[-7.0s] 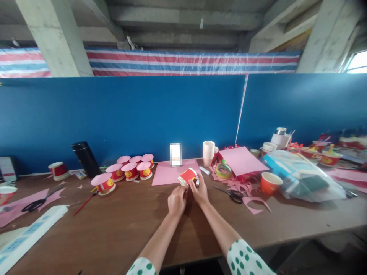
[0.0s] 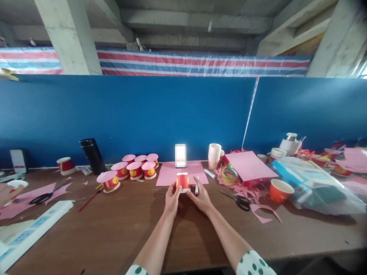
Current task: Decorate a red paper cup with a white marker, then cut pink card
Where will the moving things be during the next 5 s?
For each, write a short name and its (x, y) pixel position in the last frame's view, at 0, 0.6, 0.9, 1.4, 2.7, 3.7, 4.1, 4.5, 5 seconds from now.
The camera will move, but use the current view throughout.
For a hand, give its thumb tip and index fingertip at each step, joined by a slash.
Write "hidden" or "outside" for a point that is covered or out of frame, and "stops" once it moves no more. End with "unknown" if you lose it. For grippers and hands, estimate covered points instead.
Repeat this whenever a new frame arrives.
red paper cup with gold emblem: (182, 183) (183, 182) (183, 182) (182, 182) (178, 176) stops
white marker: (197, 187) (196, 187) (196, 187) (196, 186) (191, 180) stops
left hand: (180, 186)/(179, 180) (180, 186)/(179, 181) (180, 186)/(178, 180) (180, 186)/(179, 181) (175, 179)/(175, 174) (179, 181)/(175, 172) stops
right hand: (189, 191)/(194, 176) (188, 192)/(194, 177) (188, 191)/(193, 177) (188, 191)/(193, 177) (183, 185)/(188, 173) stops

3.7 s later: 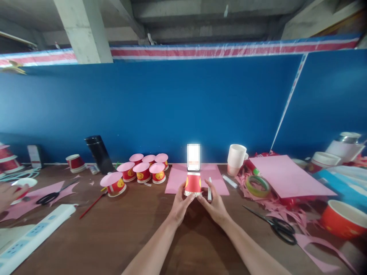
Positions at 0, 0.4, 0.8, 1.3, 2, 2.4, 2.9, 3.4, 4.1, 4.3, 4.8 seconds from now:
white marker: (210, 191) (210, 191) (209, 190) (210, 191) (210, 191) (218, 192) (209, 200) stops
right hand: (200, 196)/(205, 180) (200, 196)/(206, 179) (200, 197)/(206, 180) (200, 197)/(206, 180) (200, 197)/(205, 180) (212, 191)/(212, 180) (207, 199)/(203, 196) stops

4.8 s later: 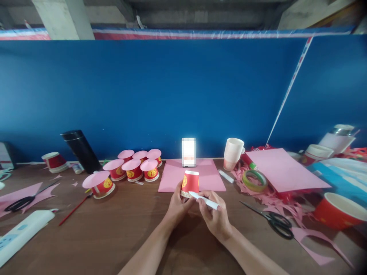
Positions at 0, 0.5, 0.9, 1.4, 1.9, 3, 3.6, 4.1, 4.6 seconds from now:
white marker: (204, 200) (204, 199) (207, 196) (211, 191) (217, 187) (217, 187) (215, 189) (216, 187) (215, 191)
right hand: (202, 200)/(199, 198) (202, 199)/(199, 198) (205, 195)/(201, 195) (209, 191)/(206, 191) (215, 186)/(212, 187) (215, 186)/(212, 187) (213, 188)/(210, 190) (214, 187)/(211, 189) (212, 191)/(208, 188)

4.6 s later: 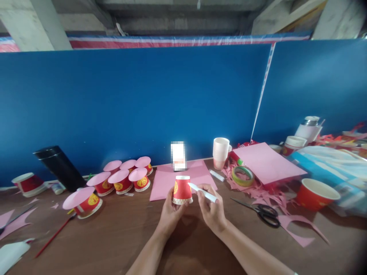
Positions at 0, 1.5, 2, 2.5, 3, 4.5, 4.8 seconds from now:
white marker: (204, 192) (194, 203) (194, 201) (197, 200) (198, 198) (200, 196) (200, 196)
right hand: (200, 193)/(197, 191) (192, 204)/(185, 199) (192, 203)/(185, 196) (194, 200)/(188, 194) (195, 199)/(190, 194) (198, 194)/(193, 195) (198, 194)/(192, 194)

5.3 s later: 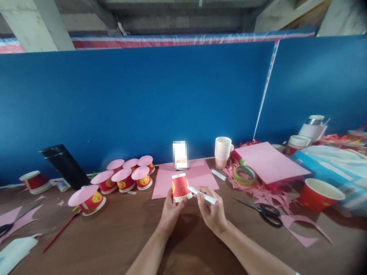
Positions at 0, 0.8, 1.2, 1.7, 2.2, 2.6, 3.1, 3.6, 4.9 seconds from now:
red paper cup with gold emblem: (181, 187) (183, 189) (183, 189) (183, 189) (185, 191) stops
left hand: (186, 197)/(178, 183) (191, 199)/(179, 183) (191, 199)/(180, 183) (191, 200)/(180, 184) (193, 202)/(183, 186) (193, 204)/(182, 186) stops

